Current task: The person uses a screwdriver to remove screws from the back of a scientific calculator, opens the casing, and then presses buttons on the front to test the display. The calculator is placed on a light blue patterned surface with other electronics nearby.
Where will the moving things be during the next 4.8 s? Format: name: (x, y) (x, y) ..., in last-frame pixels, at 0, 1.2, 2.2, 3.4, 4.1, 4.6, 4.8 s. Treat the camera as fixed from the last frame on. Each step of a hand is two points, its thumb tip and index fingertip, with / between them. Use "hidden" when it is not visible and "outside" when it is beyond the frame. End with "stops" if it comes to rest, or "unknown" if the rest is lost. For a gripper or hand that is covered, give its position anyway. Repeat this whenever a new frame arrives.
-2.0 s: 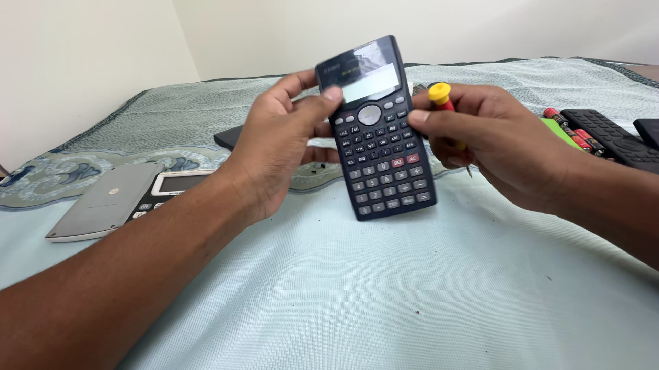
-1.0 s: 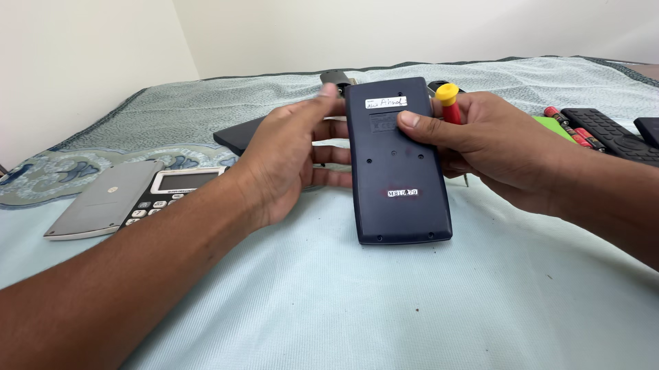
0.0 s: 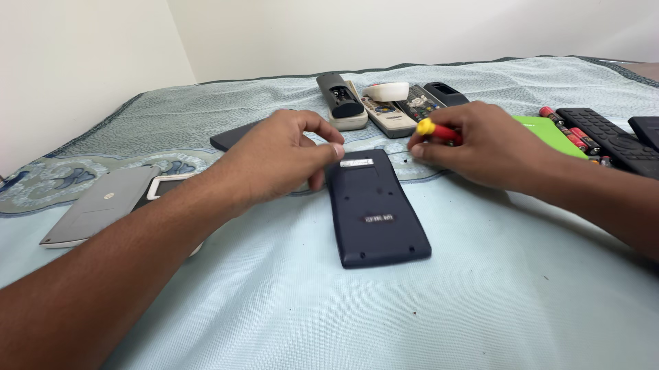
dark blue scientific calculator: (375, 206) (392, 236) stops
red and yellow screwdriver: (447, 135) (413, 139) (433, 98) (416, 100) (410, 101) (415, 103) (398, 100)
left hand: (339, 153)/(334, 151) (355, 178)/(362, 135) (370, 178)/(382, 162) (374, 189)/(377, 154) (375, 187)/(378, 158) (381, 193)/(389, 170) (386, 160)/(390, 145)
right hand: (406, 154)/(412, 148) (384, 155)/(389, 145) (432, 90)/(414, 87) (418, 100)/(419, 77) (412, 103)/(406, 81) (420, 103)/(407, 88) (399, 98)/(400, 80)

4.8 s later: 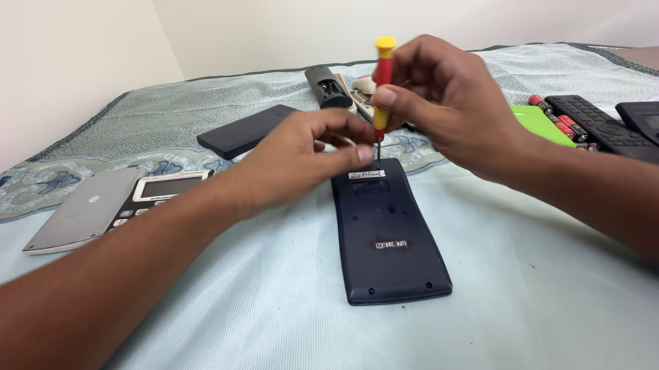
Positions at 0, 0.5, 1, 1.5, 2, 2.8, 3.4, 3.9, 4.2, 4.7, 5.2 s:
red and yellow screwdriver: (382, 97) (377, 103) (365, 106) (369, 106) (370, 110) (372, 107) (375, 106) (373, 106) (377, 107) (384, 108) (374, 106)
left hand: (370, 156)/(375, 141) (389, 133)/(386, 122) (366, 127)/(380, 133) (372, 130)/(382, 129) (374, 137)/(373, 130) (374, 130)/(381, 125) (374, 138)/(375, 128) (373, 141)/(382, 127) (374, 137)/(378, 129) (393, 145)/(389, 127) (380, 133)/(391, 105)
right hand: (383, 94)/(383, 78) (370, 103)/(377, 88) (379, 108)/(362, 109) (375, 115)/(358, 100) (371, 120)/(371, 110) (371, 115)/(365, 111) (371, 113)/(369, 110) (379, 108)/(363, 107) (373, 115)/(374, 109) (372, 118)/(368, 113) (384, 108)/(356, 106)

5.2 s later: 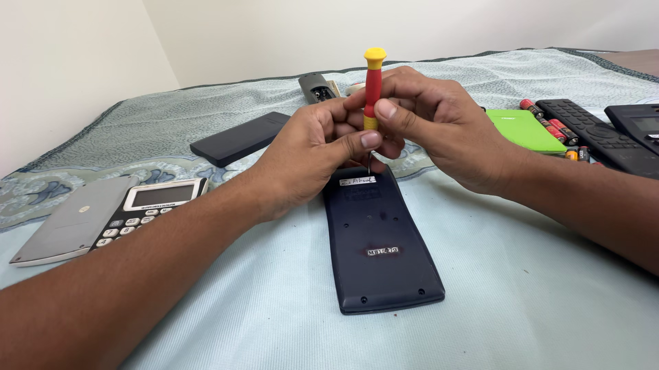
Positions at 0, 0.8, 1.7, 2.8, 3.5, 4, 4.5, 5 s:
dark blue scientific calculator: (378, 235) (378, 235) (378, 235) (378, 235) (363, 240) (390, 190) stops
red and yellow screwdriver: (372, 105) (375, 103) (372, 103) (380, 103) (335, 207) (366, 124) (404, 84) (399, 91)
left hand: (379, 132)/(388, 103) (371, 126)/(385, 133) (372, 121)/(394, 123) (373, 144)/(391, 142) (293, 172)/(293, 165) (301, 185)/(293, 177) (371, 170)/(371, 175) (367, 174)/(368, 173)
right hand: (382, 107)/(353, 106) (382, 100)/(355, 99) (379, 104)/(356, 104) (379, 112)/(383, 113) (345, 226)/(320, 212) (370, 138)/(357, 144) (402, 76)/(385, 86) (398, 85)/(381, 97)

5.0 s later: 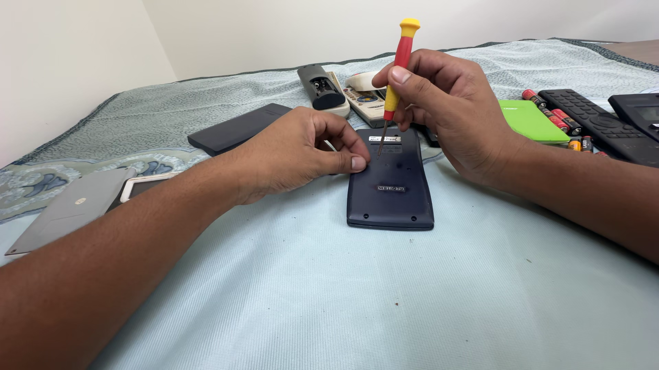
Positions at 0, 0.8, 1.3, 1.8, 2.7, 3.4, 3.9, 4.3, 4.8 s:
red and yellow screwdriver: (396, 80) (384, 95) (384, 96) (373, 99) (374, 97) (368, 96) (368, 104) (372, 102) (376, 102)
left hand: (364, 165)/(365, 164) (354, 140)/(355, 144) (355, 145)/(358, 146) (379, 144)/(368, 141) (373, 144)/(377, 149) (368, 137)/(370, 126) (374, 137)/(372, 124) (366, 134)/(382, 122) (376, 136)/(367, 118)
right hand: (395, 74)/(378, 87) (384, 90)/(369, 90) (383, 93)/(366, 92) (367, 101)/(354, 101) (378, 103)/(350, 99) (373, 98)/(351, 99) (365, 120)/(379, 111) (381, 97)/(354, 97) (367, 112)/(383, 103)

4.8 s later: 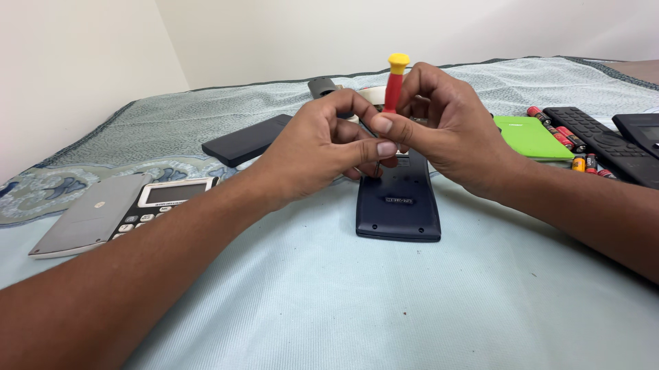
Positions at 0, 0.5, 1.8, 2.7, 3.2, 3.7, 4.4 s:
left hand: (389, 146)/(380, 128) (375, 136)/(387, 122) (380, 136)/(374, 131) (382, 134)/(398, 111) (396, 176)/(388, 165) (396, 175)/(384, 163) (400, 145)/(377, 126)
right hand: (381, 122)/(396, 115) (395, 110)/(378, 100) (383, 120)/(389, 106) (392, 108)/(361, 114) (376, 127)/(387, 115) (380, 120)/(386, 117) (380, 113)/(393, 110)

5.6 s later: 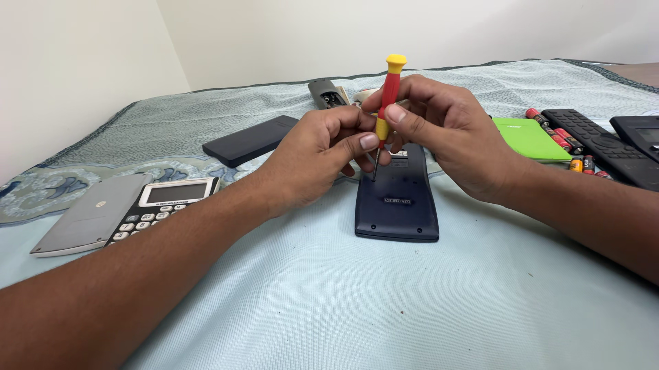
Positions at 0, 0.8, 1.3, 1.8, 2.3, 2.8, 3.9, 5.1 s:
red and yellow screwdriver: (386, 113) (386, 115) (380, 114) (385, 114) (377, 115) (379, 118) (369, 120) (372, 125)
left hand: (376, 138)/(383, 144) (400, 151)/(375, 143) (377, 165)/(373, 170) (386, 166)/(371, 168) (383, 165)/(374, 171) (379, 166)/(389, 178) (378, 163)/(383, 169) (384, 99)/(379, 97)
right hand: (393, 110)/(370, 110) (386, 114)/(383, 106) (388, 113)/(366, 95) (392, 101)/(375, 103) (394, 110)/(359, 92) (394, 112)/(360, 92) (391, 96)/(363, 53) (388, 105)/(353, 67)

